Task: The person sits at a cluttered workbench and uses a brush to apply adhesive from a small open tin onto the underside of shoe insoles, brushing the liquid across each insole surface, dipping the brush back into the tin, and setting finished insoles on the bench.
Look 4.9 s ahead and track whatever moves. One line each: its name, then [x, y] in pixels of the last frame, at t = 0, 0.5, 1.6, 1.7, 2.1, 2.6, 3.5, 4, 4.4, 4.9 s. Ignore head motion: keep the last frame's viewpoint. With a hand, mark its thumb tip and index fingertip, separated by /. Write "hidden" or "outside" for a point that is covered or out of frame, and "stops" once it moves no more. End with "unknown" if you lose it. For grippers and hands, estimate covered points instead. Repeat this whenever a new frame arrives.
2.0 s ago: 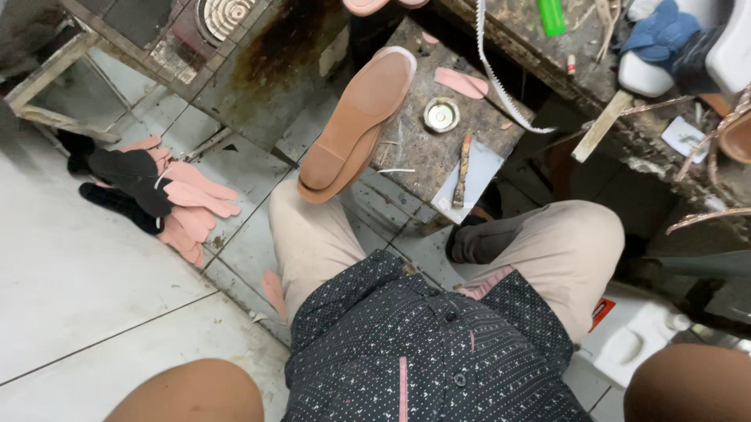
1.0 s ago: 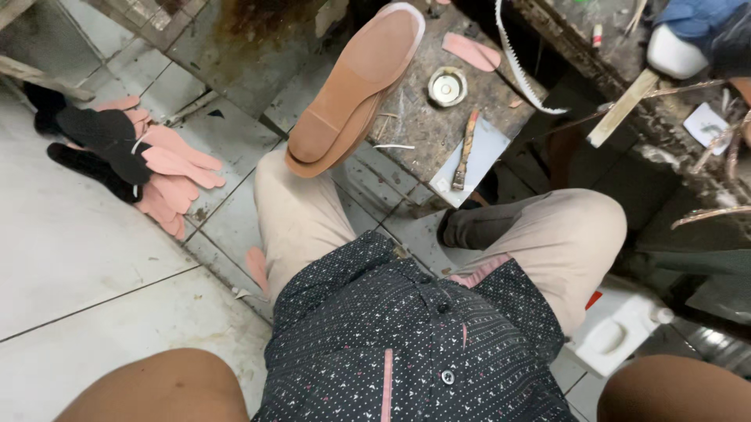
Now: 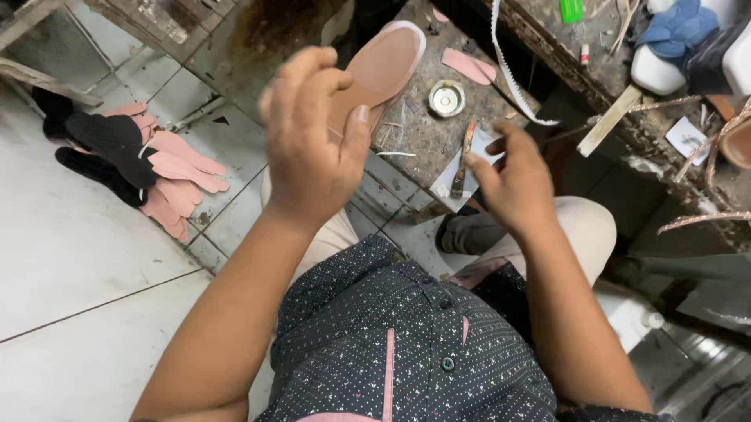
brown rubber shoe sole: [368, 84] [366, 88] [348, 223] [347, 229] [362, 242] stops
glue brush with red-tipped wooden handle: [464, 158] [485, 116] [503, 93] [531, 91] [477, 190] [464, 208] [459, 211] [432, 245] [474, 186] [445, 220]
right hand: [468, 150]/[502, 109] [470, 114]/[480, 116] [498, 85]/[494, 82] [532, 82]/[521, 82] [461, 195]/[466, 172] [443, 200]/[453, 182] [439, 204]/[447, 186] [411, 237]/[420, 218] [455, 179]/[466, 168] [423, 210]/[435, 192]

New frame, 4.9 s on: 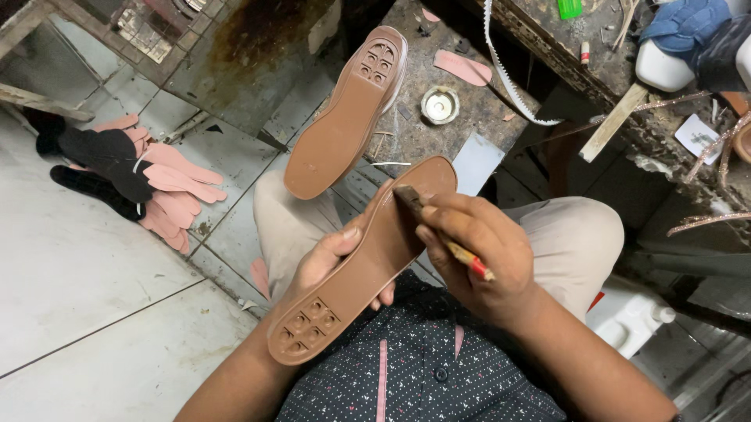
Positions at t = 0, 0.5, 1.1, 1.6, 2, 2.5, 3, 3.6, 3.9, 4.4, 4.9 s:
brown rubber shoe sole: [364, 260] [363, 261] [358, 244] [358, 192] [348, 189] [385, 215] [387, 225] [388, 227] [389, 224] [388, 222] [391, 209]
glue brush with red-tipped wooden handle: [445, 236] [436, 253] [440, 238] [465, 100] [474, 109] [472, 212] [469, 216] [465, 221] [454, 236] [454, 236] [434, 251]
left hand: [355, 230]/[389, 195] [359, 228]/[391, 192] [340, 210]/[377, 187] [326, 215]/[367, 181] [302, 201]/[344, 168] [332, 226]/[377, 181] [334, 236]/[387, 194] [338, 236]/[388, 197] [339, 232]/[387, 193] [339, 233]/[387, 191] [346, 229]/[383, 182]
right hand: [420, 229]/[432, 212] [413, 251]/[420, 231] [423, 231]/[429, 215] [451, 105]/[459, 97] [464, 114]/[471, 101] [456, 225]/[455, 202] [446, 221]/[450, 199] [440, 224]/[443, 202] [429, 242]/[431, 219] [430, 240]/[438, 220] [409, 249]/[420, 228]

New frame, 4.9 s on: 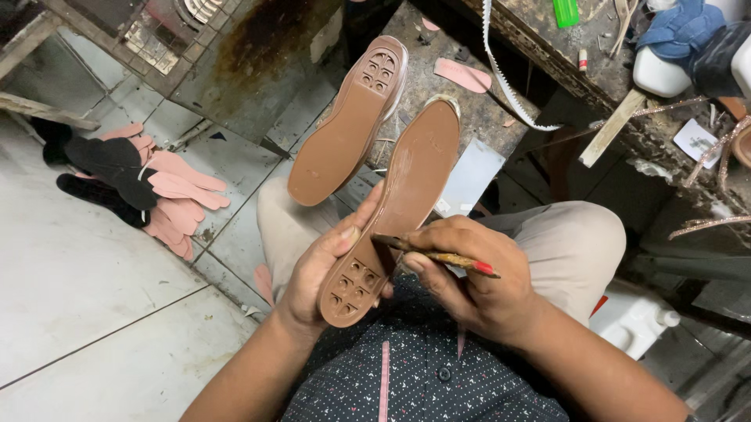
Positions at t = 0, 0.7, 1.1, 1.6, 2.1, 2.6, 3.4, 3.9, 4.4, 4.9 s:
brown rubber shoe sole: [393, 215] [393, 216] [395, 212] [399, 207] [400, 204] [358, 127] [375, 119] [433, 156] [438, 162] [441, 160]
glue brush with red-tipped wooden handle: [437, 256] [448, 238] [433, 262] [437, 275] [425, 282] [472, 106] [475, 117] [489, 203] [482, 212] [481, 214]
left hand: [349, 235]/[385, 187] [348, 232]/[390, 190] [353, 221]/[390, 177] [353, 224]/[392, 178] [353, 220]/[386, 185] [309, 136]/[355, 125] [369, 206]/[340, 139] [403, 239]/[383, 163] [409, 249]/[393, 172] [412, 247]/[396, 171]
right hand: [412, 255]/[422, 233] [423, 235]/[432, 216] [406, 259]/[415, 238] [414, 269]/[418, 249] [405, 281]/[407, 258] [455, 109]/[464, 101] [464, 121]/[472, 109] [475, 215]/[476, 190] [465, 218]/[468, 195] [464, 220]/[468, 197]

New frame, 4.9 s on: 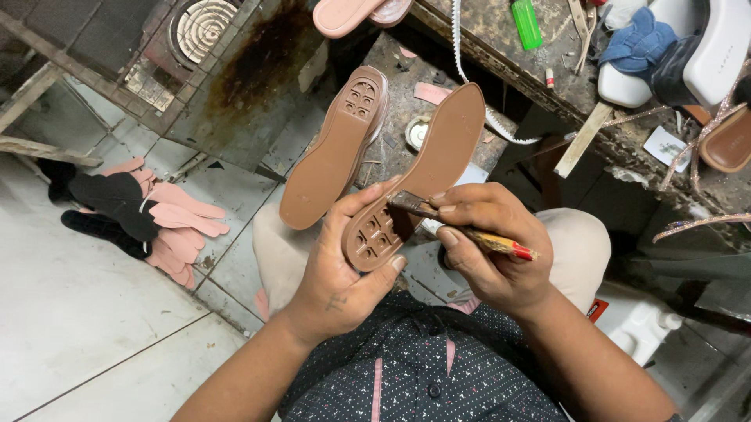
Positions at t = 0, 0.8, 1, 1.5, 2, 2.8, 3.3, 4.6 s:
brown rubber shoe sole: [422, 178] [418, 183] [416, 184] [413, 192] [416, 196] [409, 213] [406, 219] [381, 213]
glue brush with red-tipped wooden handle: [462, 227] [462, 227] [453, 236] [457, 238] [446, 252] [481, 205] [457, 234] [473, 145]
left hand: [400, 262]/[380, 191] [400, 263]/[382, 190] [400, 262]/[382, 189] [406, 266]/[383, 186] [405, 268]/[390, 189] [408, 280]/[389, 193] [408, 276]/[396, 195] [335, 214]/[330, 170]
right hand: [447, 233]/[449, 212] [442, 226]/[447, 208] [431, 235]/[437, 217] [435, 240]/[442, 220] [421, 253]/[429, 231] [461, 204]/[461, 198] [432, 244]/[440, 218] [453, 159]/[456, 146]

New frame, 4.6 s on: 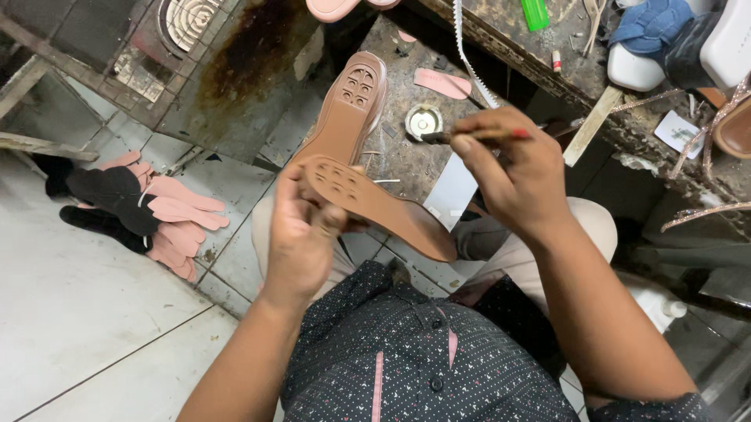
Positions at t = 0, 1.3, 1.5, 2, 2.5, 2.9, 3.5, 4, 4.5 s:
brown rubber shoe sole: [381, 207] [301, 267] [311, 268] [314, 269] [315, 271] stops
glue brush with red-tipped wooden handle: [476, 135] [455, 184] [425, 225] [419, 236] [424, 239] [423, 238] [432, 219] [443, 202] [442, 197]
left hand: [333, 209]/[328, 163] [332, 160]/[377, 163] [345, 155]/[391, 155] [348, 163]/[395, 161] [351, 168]/[398, 166] [353, 168]/[397, 168] [353, 171]/[395, 170] [341, 171]/[385, 170] [344, 172]/[387, 168]
right hand: [456, 150]/[458, 136] [444, 194]/[441, 176] [406, 236]/[406, 214] [398, 244]/[401, 220] [399, 231]/[409, 213] [399, 232]/[408, 213] [408, 214]/[418, 196] [421, 200]/[434, 187] [418, 193]/[434, 182]

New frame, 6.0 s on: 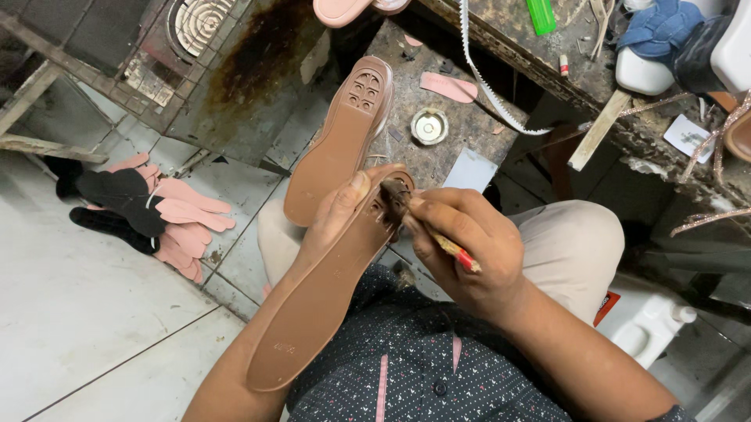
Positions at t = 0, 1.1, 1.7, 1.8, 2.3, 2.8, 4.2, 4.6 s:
brown rubber shoe sole: [329, 277] [323, 240] [383, 196] [384, 198] [414, 201] [443, 195] [433, 199] [437, 197]
glue brush with red-tipped wooden handle: [429, 229] [485, 178] [456, 237] [460, 238] [471, 235] [462, 232] [461, 124] [520, 162]
left hand: [357, 176]/[398, 170] [270, 142]/[342, 129] [317, 128]/[360, 96] [330, 134]/[367, 115] [355, 191]/[403, 192] [421, 250]/[406, 191] [419, 227]/[402, 184] [419, 263]/[389, 198]
right hand: [408, 225]/[418, 206] [472, 178]/[461, 162] [447, 248]/[416, 208] [445, 245]/[421, 205] [454, 239]/[442, 208] [437, 230]/[448, 209] [452, 126]/[460, 114] [512, 159]/[508, 152]

